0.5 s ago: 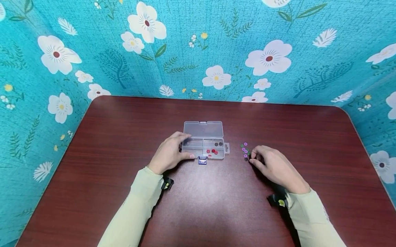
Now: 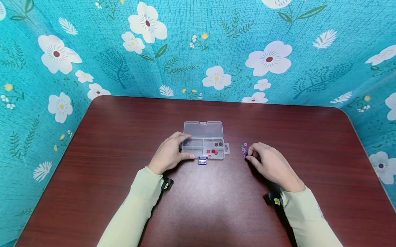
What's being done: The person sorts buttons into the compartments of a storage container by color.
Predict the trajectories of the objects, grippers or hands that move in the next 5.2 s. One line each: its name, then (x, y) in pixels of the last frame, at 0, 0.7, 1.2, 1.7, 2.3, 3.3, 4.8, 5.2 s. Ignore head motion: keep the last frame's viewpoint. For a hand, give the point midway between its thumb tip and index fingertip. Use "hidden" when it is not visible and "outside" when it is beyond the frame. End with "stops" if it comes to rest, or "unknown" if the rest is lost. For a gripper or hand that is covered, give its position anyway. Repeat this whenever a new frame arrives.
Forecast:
dark brown button: (247, 155) (239, 151) (233, 148) (229, 145) (222, 142) (213, 141) stops
right hand: (253, 157) (245, 153) (239, 150) (235, 148) (227, 144) (219, 142) (223, 139) (231, 139)

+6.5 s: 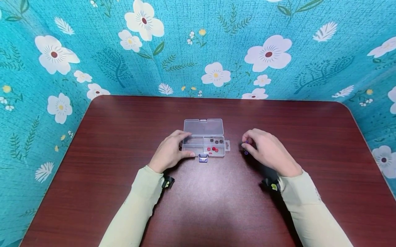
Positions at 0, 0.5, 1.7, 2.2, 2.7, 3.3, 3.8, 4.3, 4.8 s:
right hand: (248, 144) (249, 150) (252, 157) stops

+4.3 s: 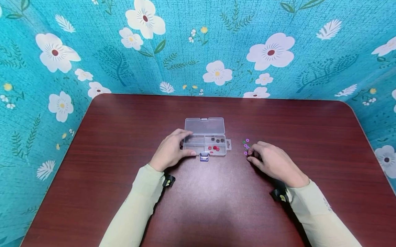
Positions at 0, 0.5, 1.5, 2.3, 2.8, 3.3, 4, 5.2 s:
glossy dark brown button: (249, 156) (248, 156) (248, 157) (244, 154) (240, 151) (236, 148) (230, 145) (220, 141)
right hand: (253, 157) (252, 157) (254, 159) (250, 156) (246, 153) (242, 150) (236, 147) (224, 142)

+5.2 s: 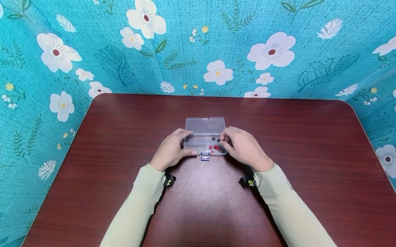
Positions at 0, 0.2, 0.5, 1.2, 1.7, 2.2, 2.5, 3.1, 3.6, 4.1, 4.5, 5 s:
right hand: (225, 142) (223, 142) (221, 141) (220, 140) (220, 140) (222, 140) (224, 140) (229, 140) (233, 143) (239, 143) (243, 146) (249, 148)

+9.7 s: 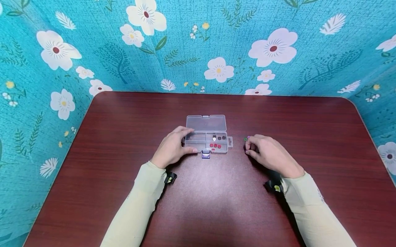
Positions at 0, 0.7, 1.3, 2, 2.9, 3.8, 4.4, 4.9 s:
purple button: (247, 150) (243, 147) (238, 143) (230, 141) (221, 140) (213, 139) (209, 138) (206, 136)
right hand: (251, 151) (248, 149) (243, 145) (236, 143) (226, 142) (219, 141) (214, 139) (211, 138)

